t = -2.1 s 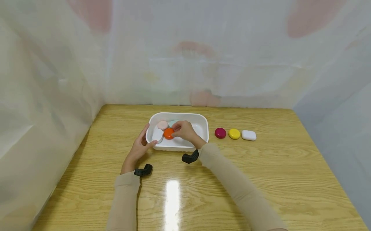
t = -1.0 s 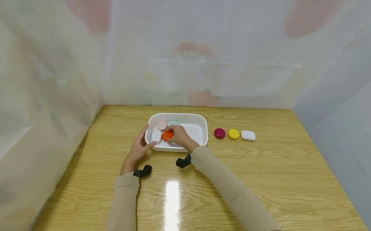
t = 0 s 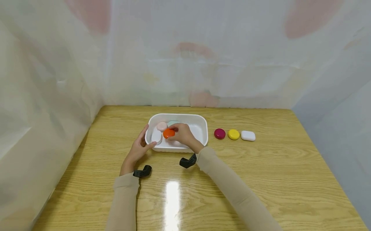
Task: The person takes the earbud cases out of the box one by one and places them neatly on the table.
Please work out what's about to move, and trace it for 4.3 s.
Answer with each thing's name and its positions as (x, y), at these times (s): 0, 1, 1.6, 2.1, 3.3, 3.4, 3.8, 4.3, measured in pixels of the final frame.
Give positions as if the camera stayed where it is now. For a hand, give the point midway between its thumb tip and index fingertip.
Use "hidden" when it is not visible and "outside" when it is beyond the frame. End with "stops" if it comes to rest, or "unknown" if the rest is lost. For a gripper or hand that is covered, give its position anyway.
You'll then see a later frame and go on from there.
orange round earbud case: (169, 133) (184, 132) (205, 132) (217, 136) (221, 146) stops
right hand: (166, 135) (183, 133) (204, 133) (216, 137) (220, 147) (221, 147) (221, 144) (212, 132)

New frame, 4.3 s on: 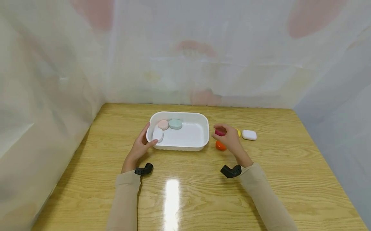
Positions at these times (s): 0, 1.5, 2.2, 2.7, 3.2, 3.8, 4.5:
mint green earbud case: (175, 124) (175, 124) (175, 125) (175, 125) (177, 124) (186, 124) (206, 125)
right hand: (213, 131) (175, 122) (174, 126) (174, 126) (177, 125) (186, 125) (207, 126)

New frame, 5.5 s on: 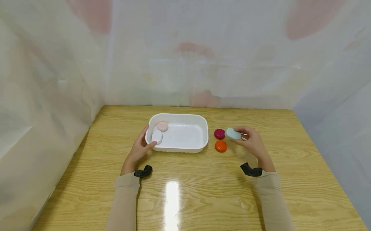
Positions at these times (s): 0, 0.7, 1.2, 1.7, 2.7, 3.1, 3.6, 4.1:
mint green earbud case: (234, 134) (248, 142) (252, 147) stops
right hand: (235, 135) (249, 143) (253, 147) (253, 148) (237, 134) (217, 132) (192, 129) (173, 126)

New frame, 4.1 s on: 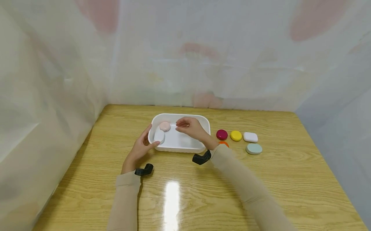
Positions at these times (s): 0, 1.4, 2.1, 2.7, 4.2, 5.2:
pale pink round earbud case: (165, 126) (165, 126) (163, 127) (163, 128) (163, 123) (191, 127)
right hand: (175, 127) (164, 127) (161, 128) (160, 128) (162, 123) (191, 128)

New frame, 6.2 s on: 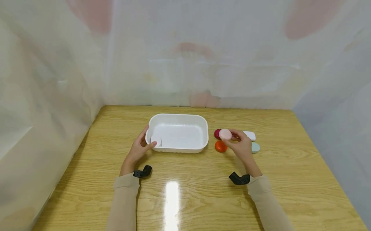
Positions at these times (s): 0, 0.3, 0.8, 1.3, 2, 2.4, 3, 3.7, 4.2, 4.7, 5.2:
pale pink round earbud case: (225, 135) (232, 140) (233, 146) stops
right hand: (226, 136) (233, 141) (234, 147) (235, 149) (236, 148) (231, 140) (197, 135) (162, 138) (153, 142) stops

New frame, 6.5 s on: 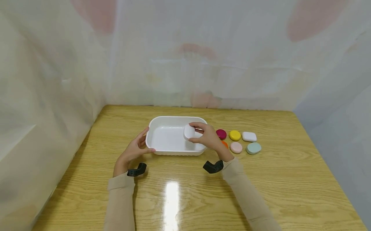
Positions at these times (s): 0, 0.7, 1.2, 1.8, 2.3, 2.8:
white oval earbud case: (190, 132) (216, 132) (237, 133) (256, 138) (266, 140) (266, 143)
right hand: (188, 133) (217, 133) (237, 133) (257, 138) (266, 140) (266, 143)

